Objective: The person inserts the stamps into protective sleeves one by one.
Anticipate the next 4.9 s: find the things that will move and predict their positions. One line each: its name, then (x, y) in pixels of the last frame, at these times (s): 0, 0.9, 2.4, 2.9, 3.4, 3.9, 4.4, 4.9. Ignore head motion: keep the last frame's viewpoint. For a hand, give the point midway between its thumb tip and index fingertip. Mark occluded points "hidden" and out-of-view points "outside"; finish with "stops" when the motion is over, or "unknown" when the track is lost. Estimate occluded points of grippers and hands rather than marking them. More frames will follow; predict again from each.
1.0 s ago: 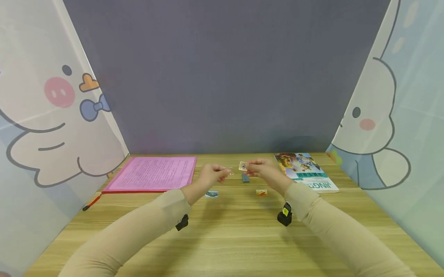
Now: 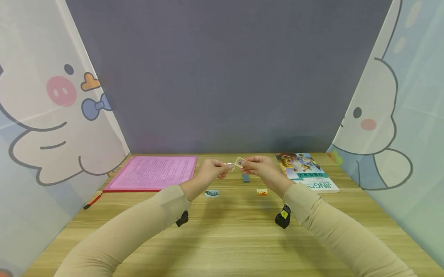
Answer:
small white stamp with dark motif: (239, 162) (238, 164) (236, 171) stops
right hand: (241, 164) (239, 166) (238, 172) stops

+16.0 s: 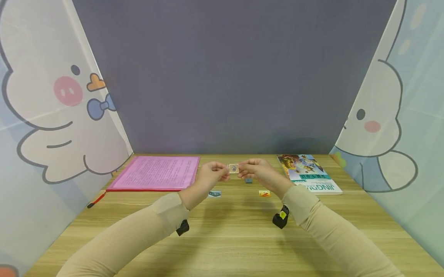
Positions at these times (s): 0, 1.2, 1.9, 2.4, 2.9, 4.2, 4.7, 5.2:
small white stamp with dark motif: (234, 168) (237, 185) (237, 192) stops
clear plastic stamp sleeve: (233, 168) (237, 185) (237, 192) stops
left hand: (228, 171) (232, 189) (232, 195) (231, 197) (232, 196) (230, 195) (234, 193) (259, 205)
right hand: (238, 168) (241, 187) (241, 196) (241, 196) (241, 197) (241, 195) (248, 184) (260, 185)

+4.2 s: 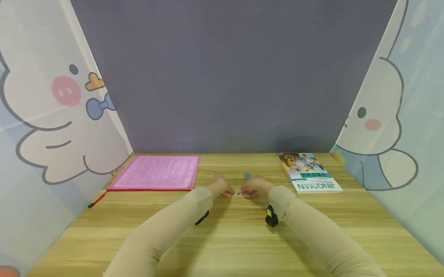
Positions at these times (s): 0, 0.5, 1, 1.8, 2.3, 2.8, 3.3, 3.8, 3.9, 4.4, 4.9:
yellow and orange stamp: hidden (265, 192) (265, 192) (264, 191) (265, 191) (266, 189) (265, 182) (264, 171) (263, 170) (262, 160) (257, 155)
clear plastic stamp sleeve: hidden hidden hidden hidden hidden hidden (266, 189) (257, 180) (253, 173) (244, 161) (240, 160)
left hand: (231, 194) (234, 192) (259, 204) (268, 210) (266, 214) (267, 209) (264, 198) (256, 183) (255, 180) (245, 168) (239, 164)
right hand: (241, 194) (249, 183) (260, 184) (268, 195) (270, 195) (270, 191) (268, 183) (266, 169) (266, 167) (265, 161) (260, 156)

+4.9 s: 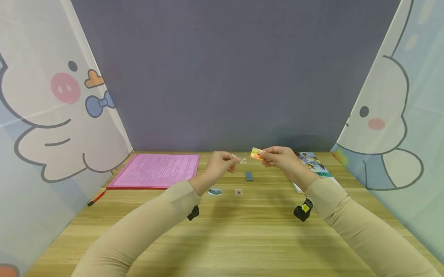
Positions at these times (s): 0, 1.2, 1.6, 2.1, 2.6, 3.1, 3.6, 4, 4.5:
yellow and orange stamp: (257, 154) (250, 155) (250, 157) (248, 158) (248, 159) stops
right hand: (260, 155) (255, 156) (254, 158) (252, 159) stops

